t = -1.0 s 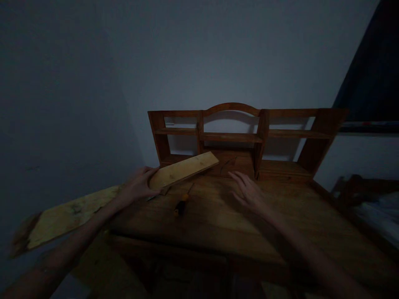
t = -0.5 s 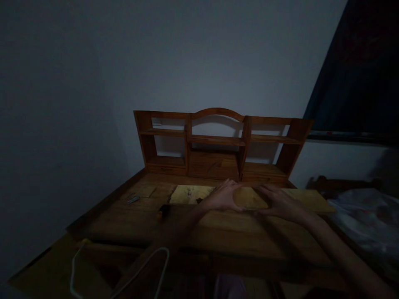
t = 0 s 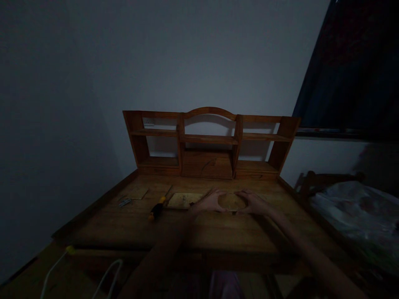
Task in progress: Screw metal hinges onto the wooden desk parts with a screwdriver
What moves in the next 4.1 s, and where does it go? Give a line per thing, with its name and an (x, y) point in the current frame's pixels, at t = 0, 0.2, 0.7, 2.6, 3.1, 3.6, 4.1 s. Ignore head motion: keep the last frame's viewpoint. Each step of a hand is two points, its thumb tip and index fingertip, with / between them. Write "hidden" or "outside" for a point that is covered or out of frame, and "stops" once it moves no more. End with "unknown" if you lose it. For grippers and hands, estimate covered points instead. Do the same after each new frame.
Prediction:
light wooden plank: (229, 201) (224, 200) (217, 195) (211, 194) stops
small metal hinge: (124, 203) (124, 203) (124, 203) hidden (214, 185) (221, 191) (220, 189)
right hand: (238, 215)/(235, 193) (231, 214)/(227, 193) (223, 207)/(221, 190) (222, 203)/(222, 190) (221, 202)/(224, 180) (220, 195)/(220, 182) (221, 192)/(220, 182)

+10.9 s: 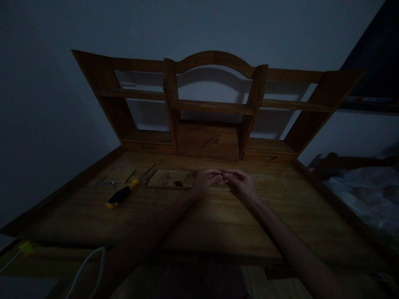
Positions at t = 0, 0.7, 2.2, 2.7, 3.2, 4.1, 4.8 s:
small metal hinge: (224, 176) (224, 171) hidden (222, 188) stops
left hand: (225, 176)/(222, 175) (225, 175)/(221, 174) (221, 180)/(220, 179) (222, 181)/(221, 180) (222, 185)/(221, 182) (221, 178)/(219, 177) (164, 154)/(164, 155)

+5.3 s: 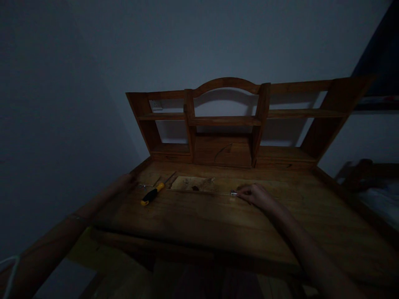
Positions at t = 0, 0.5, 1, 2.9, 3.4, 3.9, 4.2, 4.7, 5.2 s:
yellow and black screwdriver: (158, 189) (158, 189) (158, 189) hidden (163, 170) (251, 144) (240, 157) (237, 161) (235, 163)

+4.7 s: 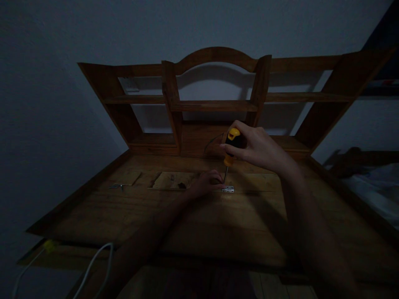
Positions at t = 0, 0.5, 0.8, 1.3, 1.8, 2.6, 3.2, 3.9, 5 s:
left hand: (227, 187)/(223, 185) (227, 187)/(223, 186) (227, 187)/(223, 186) (227, 187)/(224, 186) (227, 187)/(224, 187) (227, 187)/(223, 186) (227, 187)/(224, 186) (220, 174)/(220, 177) (216, 172)/(219, 181)
right hand: (223, 147)/(232, 141) (219, 150)/(229, 143) (218, 148)/(228, 140) (221, 146)/(218, 133) (225, 141)/(215, 127) (225, 144)/(215, 128) (225, 145)/(215, 129) (224, 144)/(213, 126) (224, 143)/(218, 128)

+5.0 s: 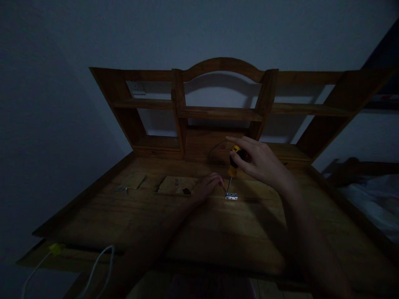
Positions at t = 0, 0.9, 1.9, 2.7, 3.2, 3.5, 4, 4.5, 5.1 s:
left hand: (220, 178)/(223, 187) (225, 180)/(226, 188) (231, 198)/(230, 193) (232, 198)/(228, 194) stops
right hand: (232, 154)/(226, 138) (234, 158)/(221, 143) (224, 160)/(223, 152) (227, 163)/(223, 149) (231, 158)/(229, 149) (227, 159)/(232, 150) (232, 161)/(229, 151) (233, 161)/(224, 147) (226, 162)/(229, 153)

